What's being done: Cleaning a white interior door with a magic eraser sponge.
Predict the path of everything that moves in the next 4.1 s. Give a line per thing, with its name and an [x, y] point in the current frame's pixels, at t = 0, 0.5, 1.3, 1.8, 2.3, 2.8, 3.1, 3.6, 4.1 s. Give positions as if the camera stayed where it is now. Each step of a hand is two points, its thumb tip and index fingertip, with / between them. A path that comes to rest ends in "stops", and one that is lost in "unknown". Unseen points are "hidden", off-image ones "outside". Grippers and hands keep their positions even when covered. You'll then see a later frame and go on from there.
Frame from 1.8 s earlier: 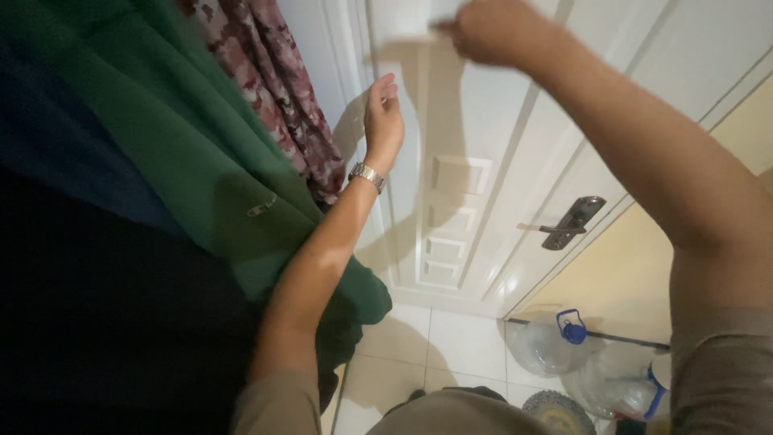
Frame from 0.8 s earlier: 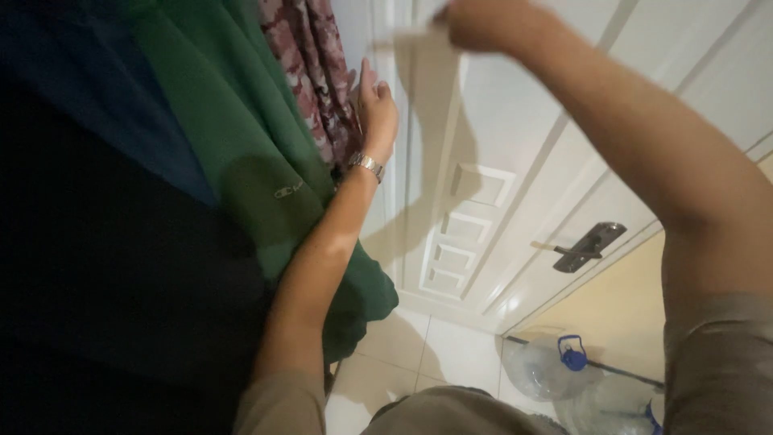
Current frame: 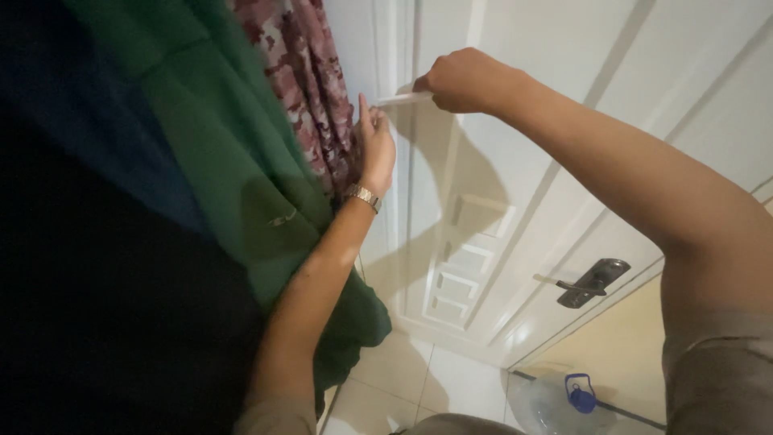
white magic eraser sponge: [403, 99] [481, 92] [631, 79] [603, 223] [761, 147] [664, 247] [714, 217] outside [759, 101]
left hand: [380, 113]/[361, 95] [436, 132]/[415, 104] [526, 147]/[513, 125] [558, 200]/[543, 180] [581, 210]/[562, 193] [591, 215]/[576, 195] [593, 217]/[575, 198] [615, 184]/[592, 163] [633, 134]/[612, 113]

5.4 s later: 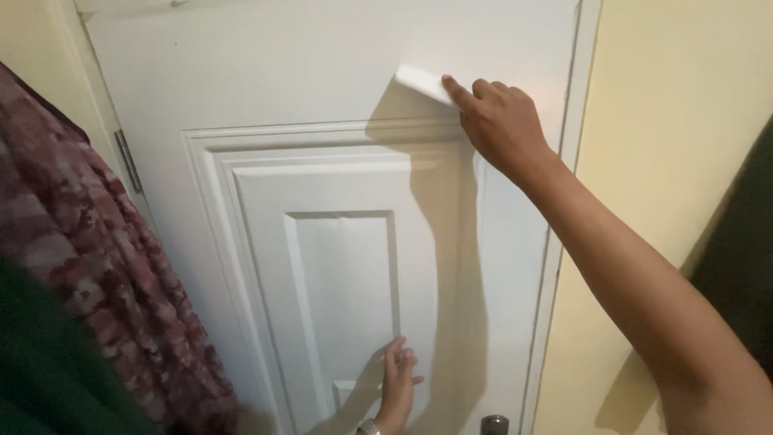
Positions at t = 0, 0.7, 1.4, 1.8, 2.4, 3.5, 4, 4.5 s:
white magic eraser sponge: [429, 85] [402, 13] [337, 126] [495, 47] [493, 64] [428, 76] [378, 57] hidden
left hand: [408, 350]/[403, 340] [407, 343]/[405, 332] [415, 348]/[410, 333] [444, 381]/[434, 361] [471, 379]/[460, 356] [366, 254]/[351, 227] [302, 106]/[283, 68] [238, 133]/[226, 104]
right hand: [469, 108]/[446, 83] [428, 50]/[422, 24] [376, 125]/[363, 105] [508, 78]/[503, 56] [525, 88]/[518, 69] [468, 103]/[456, 78] [410, 85]/[406, 83] unknown

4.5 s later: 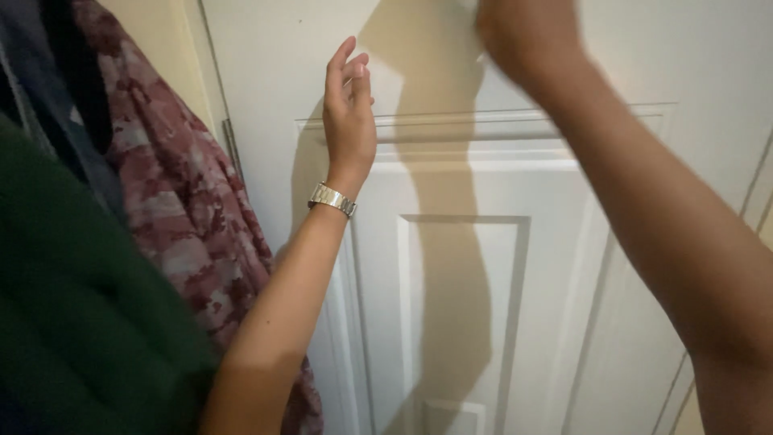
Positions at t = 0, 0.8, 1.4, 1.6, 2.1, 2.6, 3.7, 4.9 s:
white magic eraser sponge: hidden hidden hidden [265, 143] [342, 215] [389, 178] [574, 164] [688, 333]
left hand: [360, 68]/[351, 40] [194, 78]/[195, 60] [172, 84]/[181, 60] [176, 94]/[179, 70] [278, 83]/[286, 71] [343, 103]/[349, 90] [475, 157]/[478, 147] [566, 350]/[563, 333]

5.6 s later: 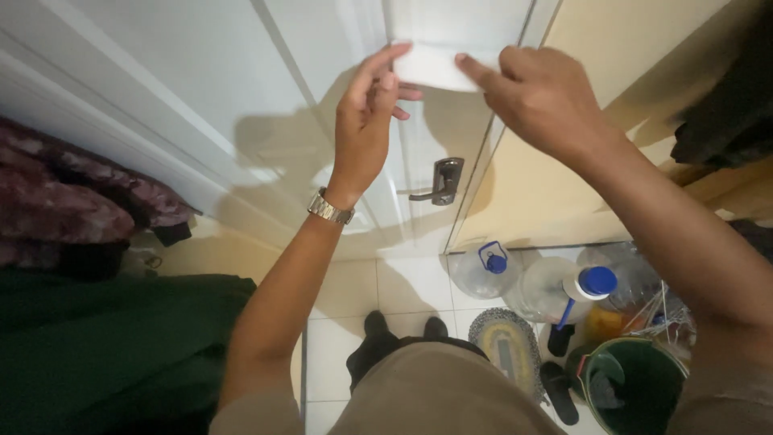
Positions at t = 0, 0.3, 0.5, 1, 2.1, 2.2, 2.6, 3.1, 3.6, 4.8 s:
white magic eraser sponge: [442, 68] [451, 83] [445, 98] [441, 119] [451, 96] [451, 123] [456, 91] [428, 99] [440, 135] [437, 185]
left hand: [390, 76]/[397, 41] [408, 99]/[420, 79] [407, 110]/[416, 96] [408, 142]/[413, 130] [415, 202]/[417, 184] [417, 200]/[419, 184] [421, 197]/[424, 184] [426, 191]/[430, 186] [430, 185]/[429, 181] [409, 196]/[412, 198]
right hand: [495, 84]/[465, 58] [493, 108]/[468, 78] [487, 119]/[466, 90] [474, 144]/[491, 118] [454, 114]/[449, 127] [457, 143]/[452, 159] [457, 113]/[453, 124] [437, 122]/[430, 130] [450, 146]/[442, 153] [441, 186]/[438, 188]

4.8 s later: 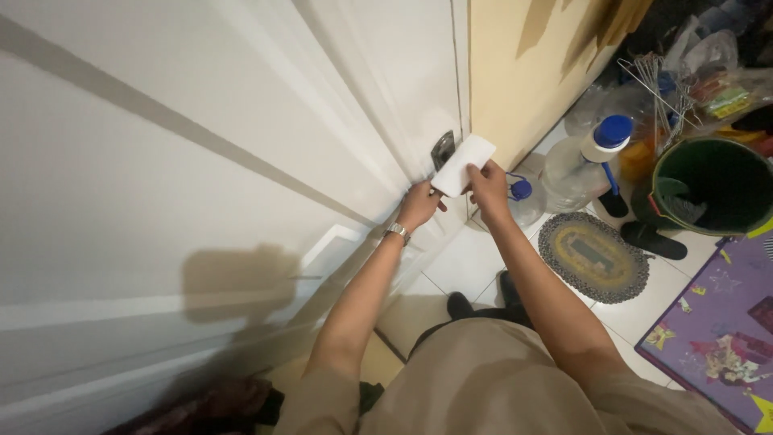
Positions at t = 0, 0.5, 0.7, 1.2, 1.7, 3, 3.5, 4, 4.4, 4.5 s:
white magic eraser sponge: [463, 164] [460, 169] [458, 148] [464, 183] [457, 181] [448, 194] [424, 166] [398, 222] [422, 232] [437, 237]
left hand: [442, 190]/[445, 189] [442, 193]/[444, 197] [442, 190]/[445, 194] [440, 189]/[436, 180] [440, 192]/[441, 185] [430, 185]/[436, 181] [417, 206]/[421, 203] [416, 267]/[416, 261] [408, 268]/[402, 265] [411, 266]/[403, 245]
right hand: [467, 163]/[465, 165] [464, 167]/[463, 170] [467, 156]/[463, 154] [470, 184]/[466, 180] [462, 185]/[457, 182] [465, 199]/[468, 189] [428, 170]/[427, 170] [402, 223]/[403, 220] [430, 230]/[430, 230] [445, 229]/[446, 230]

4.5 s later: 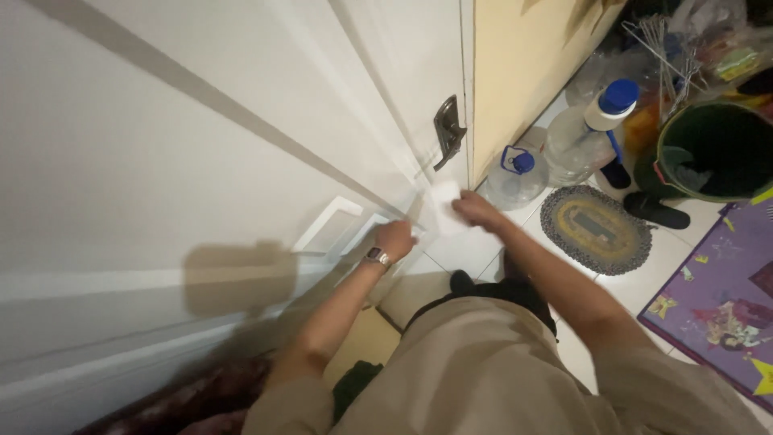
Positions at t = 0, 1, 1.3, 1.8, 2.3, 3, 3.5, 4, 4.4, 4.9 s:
white magic eraser sponge: [446, 208] [491, 169] [494, 174] [454, 46] [360, 83] [439, 185] [403, 169] [332, 218] [372, 228] [384, 236]
left hand: [420, 237]/[411, 216] [496, 174]/[488, 175] [506, 181]/[499, 187] [438, 72]/[431, 65] [344, 110]/[336, 99] [430, 195]/[429, 186] [397, 194]/[394, 191] [316, 218]/[310, 220] [373, 239]/[366, 231] [385, 254]/[379, 241]
right hand: [454, 200]/[455, 201] [502, 164]/[501, 144] [508, 175]/[507, 160] [483, 53]/[470, 40] unknown

